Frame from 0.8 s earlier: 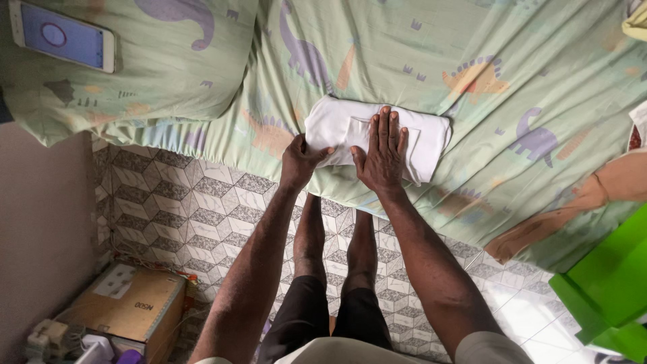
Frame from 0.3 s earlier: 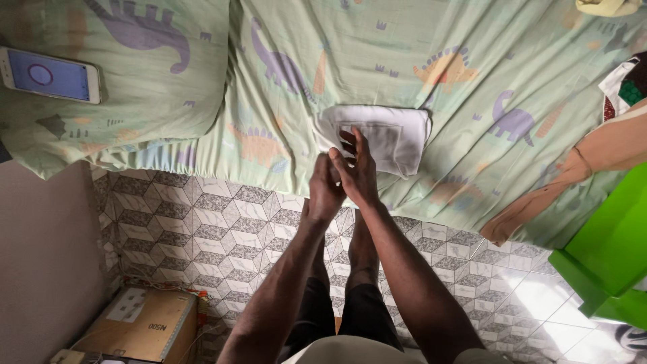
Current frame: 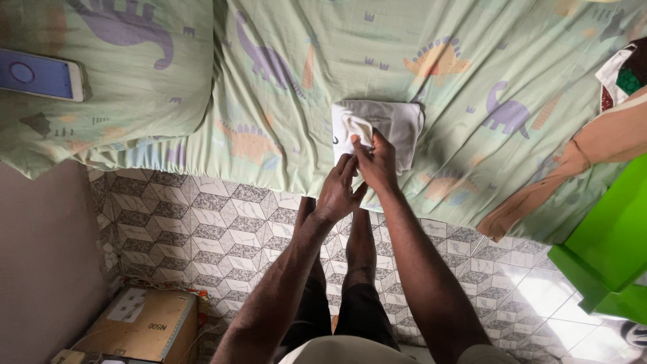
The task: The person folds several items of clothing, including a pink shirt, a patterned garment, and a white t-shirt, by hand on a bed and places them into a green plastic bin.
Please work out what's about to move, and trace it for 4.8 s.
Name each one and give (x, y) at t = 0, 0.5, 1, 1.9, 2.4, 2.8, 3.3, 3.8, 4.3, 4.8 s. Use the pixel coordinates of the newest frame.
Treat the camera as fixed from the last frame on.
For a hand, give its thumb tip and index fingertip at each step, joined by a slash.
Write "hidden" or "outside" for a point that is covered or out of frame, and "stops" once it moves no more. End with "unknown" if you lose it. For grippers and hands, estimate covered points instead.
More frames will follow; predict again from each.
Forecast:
left hand: (363, 184)/(361, 154) (337, 142)/(332, 125) (371, 113)/(375, 97) (363, 105)/(368, 95) (375, 110)/(371, 95) (374, 104)/(367, 95) (376, 142)/(365, 109) (375, 145)/(364, 111) (366, 137)/(360, 104) (361, 150)/(343, 138)
right hand: (352, 138)/(353, 131) (369, 130)/(374, 128) (388, 132)/(404, 122) (398, 123)/(407, 130) (399, 137)/(401, 140) (413, 136)/(419, 137) (412, 138)/(416, 139) (367, 141)/(381, 119) (390, 154)/(404, 132) (367, 138)/(384, 110)

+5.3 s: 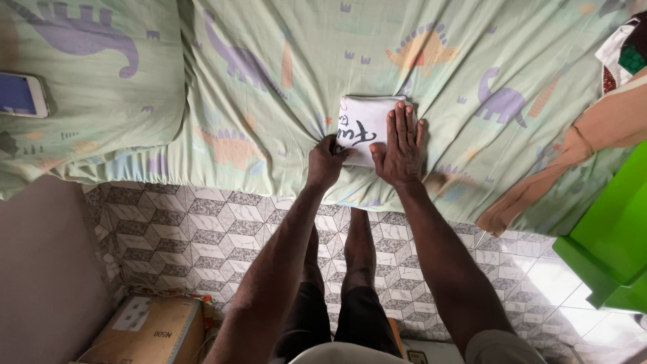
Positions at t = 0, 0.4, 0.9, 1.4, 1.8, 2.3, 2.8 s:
white t-shirt with lettering: (374, 130) (377, 133) (378, 134) (381, 127) (399, 126) (411, 183) (425, 256)
left hand: (351, 152)/(341, 141) (356, 152)/(346, 143) (360, 154)/(346, 146) (368, 149)/(348, 145) (382, 182)/(375, 140) (381, 156)/(377, 157) (362, 230)/(380, 220)
right hand: (374, 143)/(394, 112) (399, 169)/(406, 170) (405, 163)/(407, 166) (374, 150)/(387, 141) (387, 133)/(392, 127) (430, 193)/(424, 179) (462, 263)/(451, 243)

